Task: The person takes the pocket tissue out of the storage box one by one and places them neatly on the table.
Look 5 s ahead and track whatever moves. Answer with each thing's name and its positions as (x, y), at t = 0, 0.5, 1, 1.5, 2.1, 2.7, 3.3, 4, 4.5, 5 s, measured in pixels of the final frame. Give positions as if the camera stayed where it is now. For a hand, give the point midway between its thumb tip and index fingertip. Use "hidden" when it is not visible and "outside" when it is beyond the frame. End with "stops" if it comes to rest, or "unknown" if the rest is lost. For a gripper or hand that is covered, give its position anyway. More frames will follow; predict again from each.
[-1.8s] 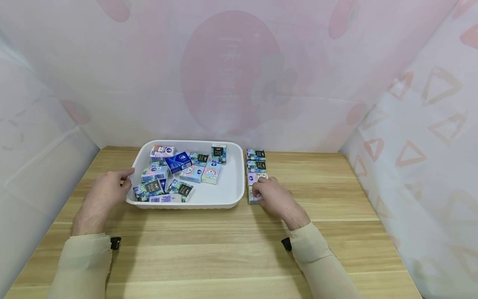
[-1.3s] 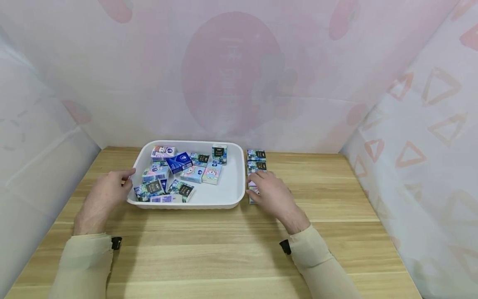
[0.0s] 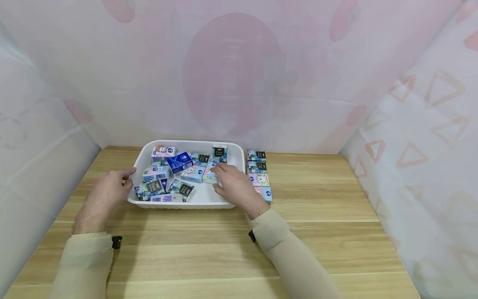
pastel pink, yellow and blue tissue pack: (211, 174) (211, 174) (209, 175) (211, 178) (210, 181) (214, 171) (237, 156) (263, 152) (273, 151) (274, 152)
right hand: (206, 177) (201, 178) (201, 179) (206, 184) (204, 184) (203, 171) (226, 157) (252, 151) (262, 150) (264, 151)

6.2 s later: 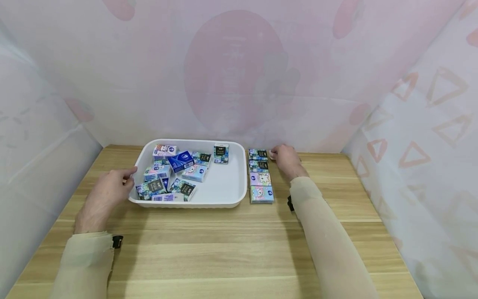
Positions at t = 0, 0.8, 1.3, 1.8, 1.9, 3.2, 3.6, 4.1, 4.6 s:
right hand: (265, 154) (266, 156) (264, 155) (261, 153) (256, 152) (192, 175) (169, 187) (157, 192) (155, 196)

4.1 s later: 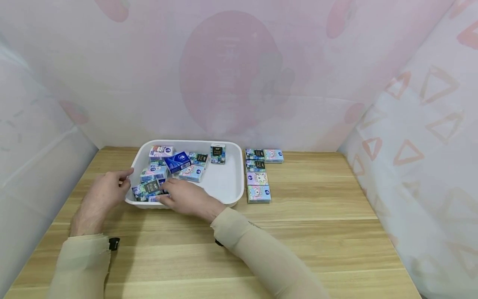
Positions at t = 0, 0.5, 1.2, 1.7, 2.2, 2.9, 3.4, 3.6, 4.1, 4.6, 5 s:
purple cartoon tissue pack: (158, 199) (161, 198) (167, 196) (180, 191) (203, 176) (237, 163) (259, 160) (266, 159) (275, 161) (277, 164) (277, 166)
right hand: (154, 193) (152, 197) (157, 199) (171, 192) (192, 177) (228, 163) (249, 160) (256, 161) (267, 161) (270, 165) (270, 169)

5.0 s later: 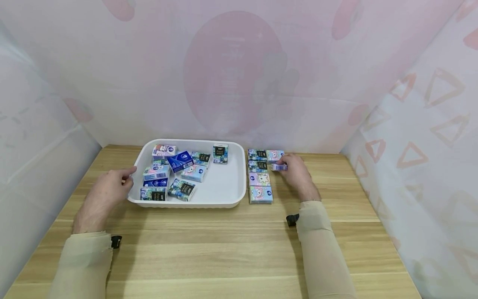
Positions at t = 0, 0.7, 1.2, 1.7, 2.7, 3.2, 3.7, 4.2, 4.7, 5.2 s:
right hand: (272, 170) (272, 173) (270, 171) (265, 164) (226, 167) (200, 173) (178, 183) (169, 189) (174, 191) (182, 187)

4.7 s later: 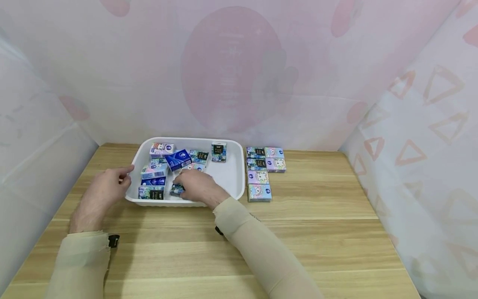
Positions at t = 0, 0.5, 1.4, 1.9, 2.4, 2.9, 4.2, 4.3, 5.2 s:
dark floral tissue pack: (180, 189) (189, 186) (224, 171) (247, 169) (266, 167) (277, 170) (276, 177) stops
right hand: (173, 190) (180, 186) (215, 171) (238, 169) (257, 168) (267, 170) (268, 177) (267, 177) (234, 169)

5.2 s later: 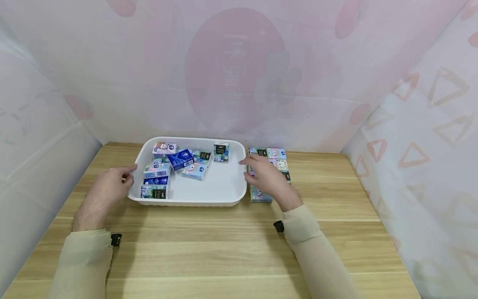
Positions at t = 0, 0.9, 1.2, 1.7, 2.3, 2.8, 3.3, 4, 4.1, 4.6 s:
light blue cartoon tissue pack: (195, 170) (195, 170) (195, 170) (193, 171) (194, 174) (197, 179) (201, 183) (213, 182) (215, 181) (231, 177)
right hand: (236, 169) (202, 173) (194, 176) (186, 178) (187, 182) (192, 186) (199, 186) (208, 182) (210, 182) (227, 179)

